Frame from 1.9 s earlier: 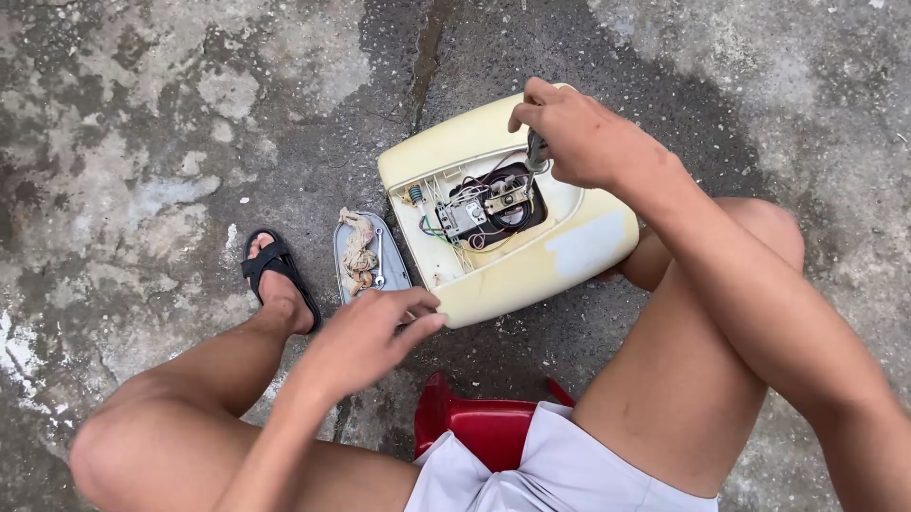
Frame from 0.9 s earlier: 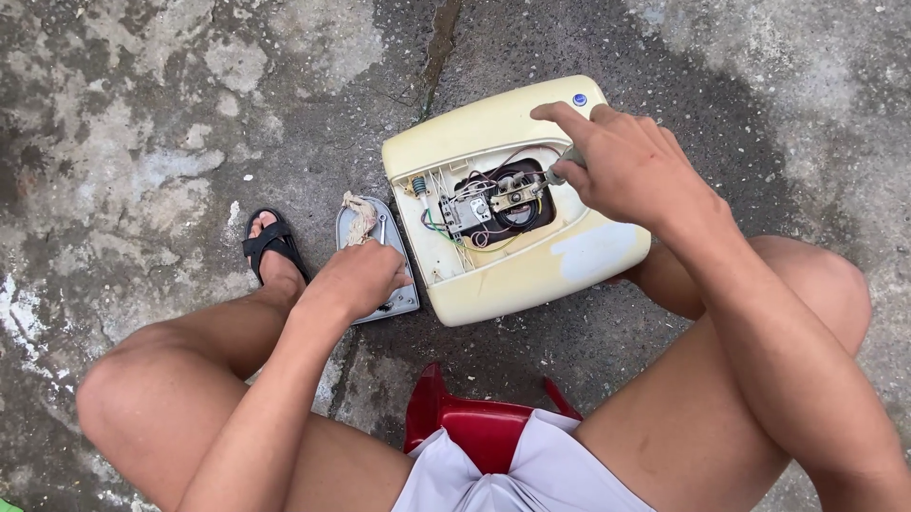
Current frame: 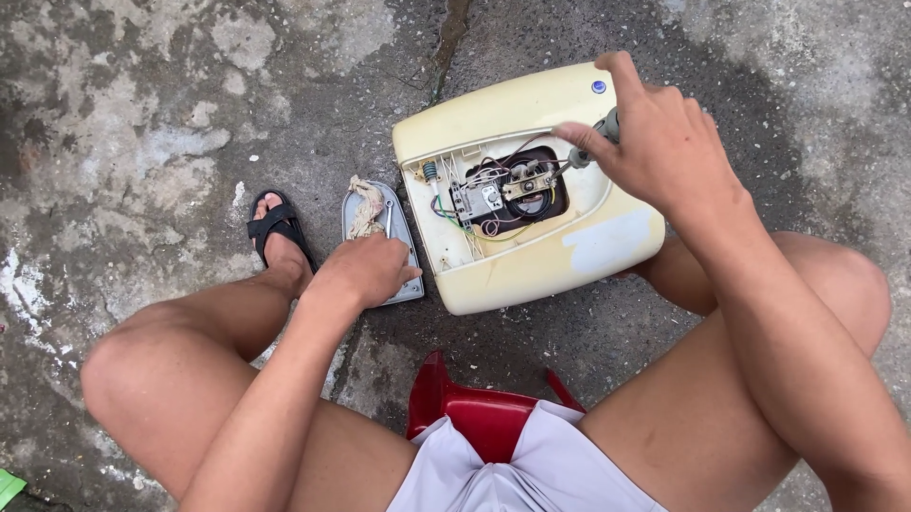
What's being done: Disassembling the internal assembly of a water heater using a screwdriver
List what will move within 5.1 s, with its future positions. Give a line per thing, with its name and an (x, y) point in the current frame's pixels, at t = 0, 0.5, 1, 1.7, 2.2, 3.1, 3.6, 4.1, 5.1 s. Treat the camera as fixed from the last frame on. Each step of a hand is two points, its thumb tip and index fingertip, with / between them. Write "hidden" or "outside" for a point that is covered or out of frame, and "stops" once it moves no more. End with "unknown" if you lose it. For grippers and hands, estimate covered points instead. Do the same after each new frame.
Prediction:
grey-handled screwdriver: (588, 149) (574, 155) (582, 148) (595, 139) (583, 148) (579, 148) stops
left hand: (417, 273)/(390, 270) (416, 271)/(396, 264) (418, 271)/(398, 264) (486, 248)/(466, 245) (534, 229)/(511, 250) (495, 244)/(513, 243) (519, 262)/(505, 252) (492, 305)/(491, 299) (485, 315)/(487, 297)
right hand: (557, 129)/(604, 69) (555, 96)/(587, 61) (584, 159)/(596, 120) (562, 152)/(607, 90) (553, 130)/(590, 102) (560, 126)/(588, 100) (591, 160)/(583, 114) (572, 149)/(589, 90) (562, 132)/(589, 91)

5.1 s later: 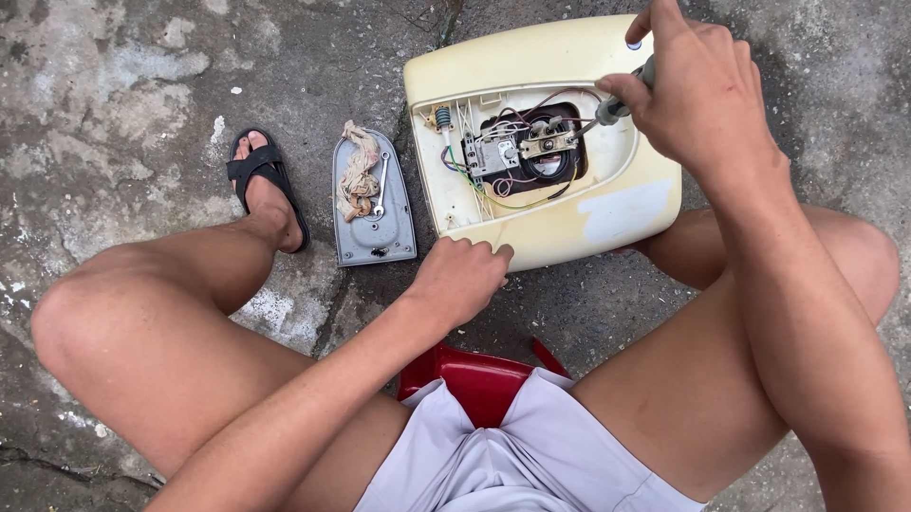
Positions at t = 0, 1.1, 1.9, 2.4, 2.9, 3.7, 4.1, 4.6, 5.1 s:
grey-handled screwdriver: (615, 108) (624, 107) (631, 111) (632, 111) (635, 107) (645, 96) (641, 103) (642, 126) (632, 124)
left hand: (491, 278)/(494, 260) (510, 277)/(519, 206) (510, 275)/(523, 219) (511, 279)/(516, 245) (501, 285)/(501, 274) (481, 283)/(496, 276) stops
right hand: (604, 81)/(642, 36) (638, 38)/(692, 58) (638, 88)/(683, 57) (655, 60)/(686, 59) (643, 52)/(681, 67) (661, 112)/(662, 64) (668, 84)/(668, 62) (653, 115)/(667, 99) (697, 134)/(637, 122)

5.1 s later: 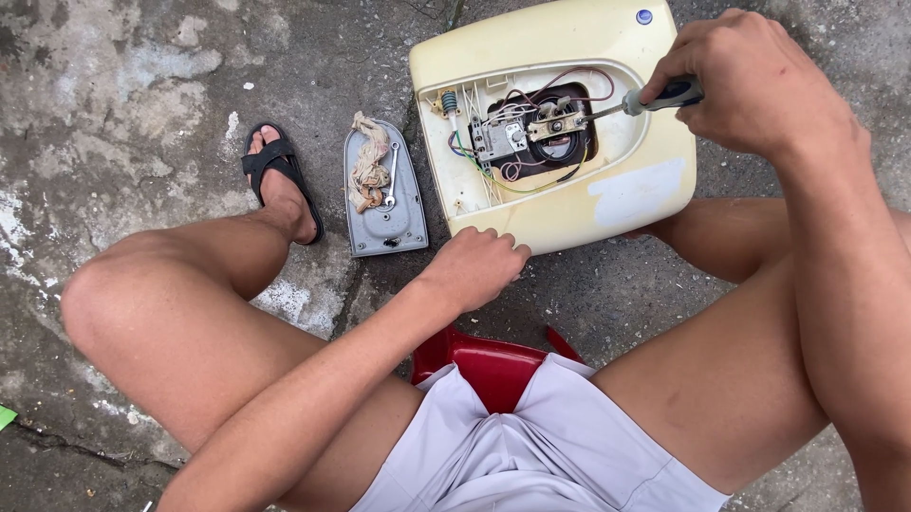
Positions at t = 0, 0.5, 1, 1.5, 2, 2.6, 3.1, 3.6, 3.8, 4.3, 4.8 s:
grey-handled screwdriver: (642, 101) (659, 111) (670, 121) (633, 121) (596, 148) (595, 149) (591, 149) (651, 102) (708, 90) (753, 90) (699, 109)
left hand: (497, 270)/(509, 261) (497, 270)/(506, 260) (502, 268)/(507, 257) (496, 146)/(492, 113) (508, 164)/(508, 145) (500, 156)/(500, 142) (478, 133)/(478, 135) (347, 210)/(350, 203) (369, 247)/(367, 247) (377, 246)/(379, 247) (347, 212)/(341, 211)
right hand: (710, 109)/(647, 98) (667, 124)/(669, 95) (683, 133)/(683, 108) (650, 143)/(626, 120) (613, 165)/(578, 143) (613, 168)/(580, 141) (611, 169)/(580, 142) (659, 120)/(642, 106) (711, 108)/(687, 86) (738, 121)/(724, 99) (700, 131)/(707, 99)

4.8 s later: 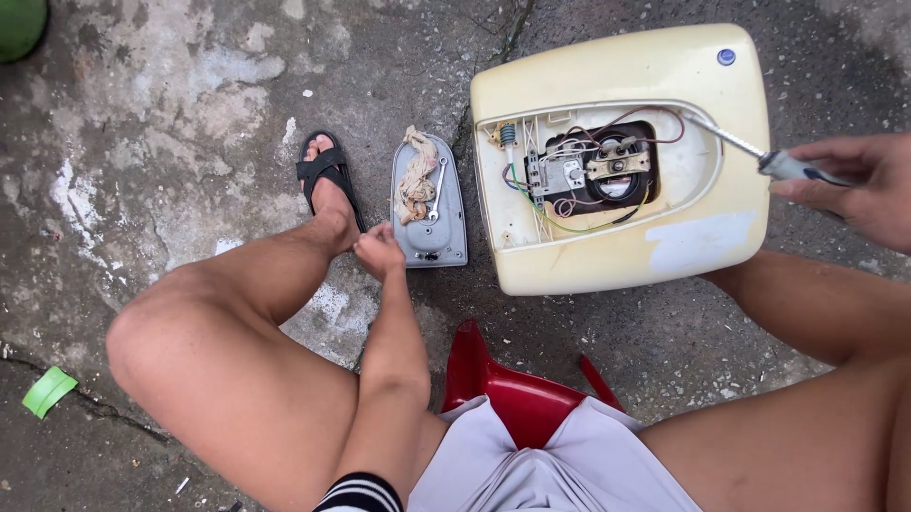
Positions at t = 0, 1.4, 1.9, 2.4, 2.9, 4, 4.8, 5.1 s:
grey-handled screwdriver: (776, 164) (724, 188) (662, 204) (648, 198) (646, 192) (645, 198) (648, 217) (635, 218)
left hand: (392, 228)/(386, 227) (509, 215)/(493, 194) (510, 214)/(505, 203) (498, 228)/(490, 209) (512, 226)/(509, 210) (635, 123)/(637, 120) (598, 150)/(593, 146) (599, 149)/(593, 145)
right hand: (776, 188)/(786, 153) (731, 199)/(738, 214) (663, 211)/(663, 216) (641, 210)/(660, 214) (637, 202)/(648, 210) (636, 202)/(642, 205) (646, 228)/(660, 238) (634, 236)/(644, 247)

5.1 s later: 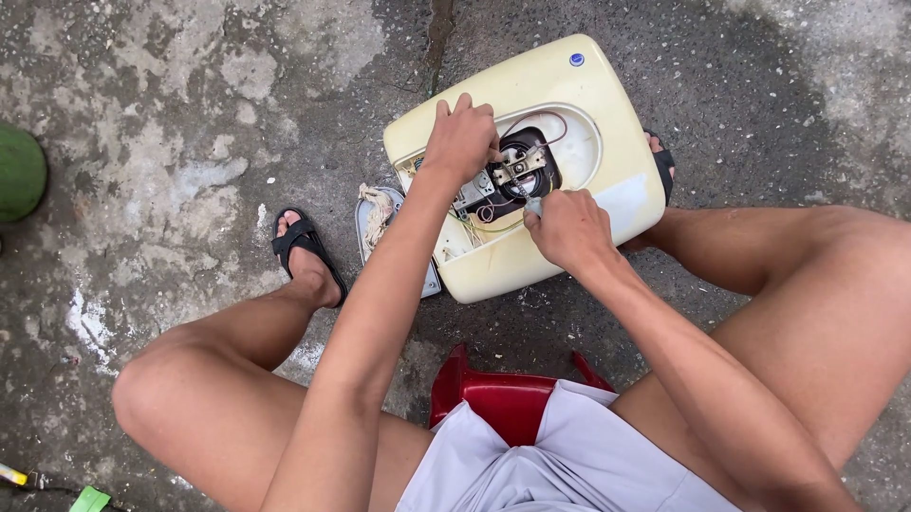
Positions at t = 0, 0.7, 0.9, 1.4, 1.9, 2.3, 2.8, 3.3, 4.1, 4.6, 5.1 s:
grey-handled screwdriver: (532, 203) (513, 202) (511, 201) (551, 195) (584, 189) (630, 166) (651, 151) (607, 153) (590, 169) stops
grey thermostat with wires: (477, 186) (490, 200) (486, 194) (478, 178) (493, 177) (457, 139) (317, 218) (378, 253) (375, 271) stops
left hand: (498, 155)/(492, 153) (503, 156)/(503, 152) (494, 143)/(493, 137) (489, 196)/(464, 141) (482, 191)/(482, 176) (465, 161)/(458, 122) (344, 228)/(329, 219) (322, 266)/(293, 211) (389, 281)/(365, 272) (411, 238)/(405, 241) (406, 245)/(406, 249)
right hand: (534, 219)/(551, 227) (506, 211)/(525, 208) (503, 209)/(522, 203) (539, 202)/(553, 226) (582, 191)/(588, 230) (620, 156)/(662, 211) (643, 146)/(636, 159) (600, 147)/(603, 184) (579, 170)/(595, 159) (576, 165)/(593, 156) (582, 174)/(588, 160)

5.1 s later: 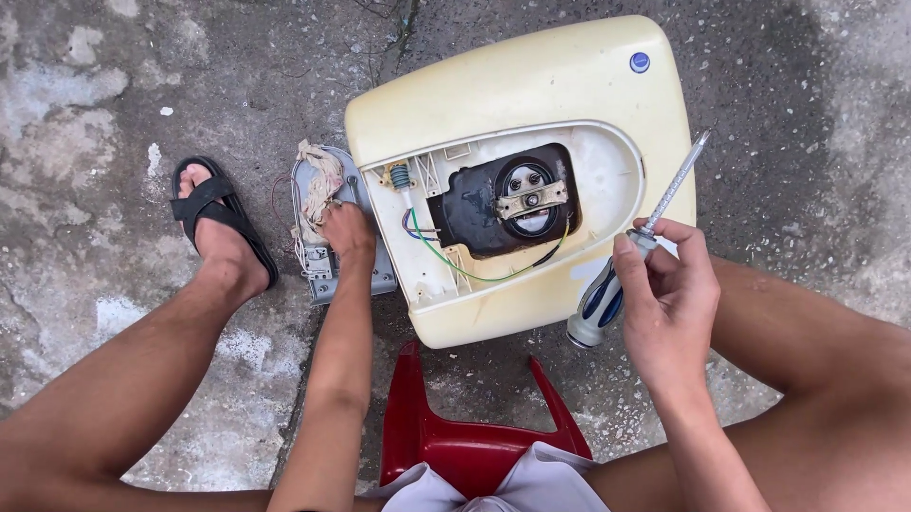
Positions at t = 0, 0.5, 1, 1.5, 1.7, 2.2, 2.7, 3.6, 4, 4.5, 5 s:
grey-handled screwdriver: (635, 245) (729, 284) (907, 367) (878, 354) (813, 349) (648, 327) (647, 319) (609, 209) (610, 195) (591, 180) (594, 175)
small silver wrench: (346, 192) (286, 206) (501, 189) (539, 177) (553, 169) (560, 169) (568, 174) (567, 194) (565, 179) (555, 185) (548, 188)
cream water heater: (522, 185) (522, 185) (522, 185) (522, 185) (522, 185) (522, 185) (522, 185) (522, 185) (522, 185) (513, 214) (509, 196)
left hand: (354, 216)/(353, 220) (295, 209)/(288, 199) (519, 216)/(528, 218) (546, 207)/(552, 206) (552, 200)/(559, 200) (557, 195)/(557, 203) (564, 198)/(557, 208) (558, 220)/(568, 214) (559, 203)/(573, 187) (548, 208)/(562, 183) (482, 170)/(419, 91)
right hand: (627, 251)/(637, 230) (716, 280)/(729, 264) (882, 375)/(899, 342) (872, 365)/(885, 329) (804, 364)/(813, 320) (652, 348)/(644, 302) (652, 338)/(639, 293) (592, 232)/(617, 214) (609, 217)/(626, 208) (594, 200)/(608, 181) (597, 197)/(608, 181)

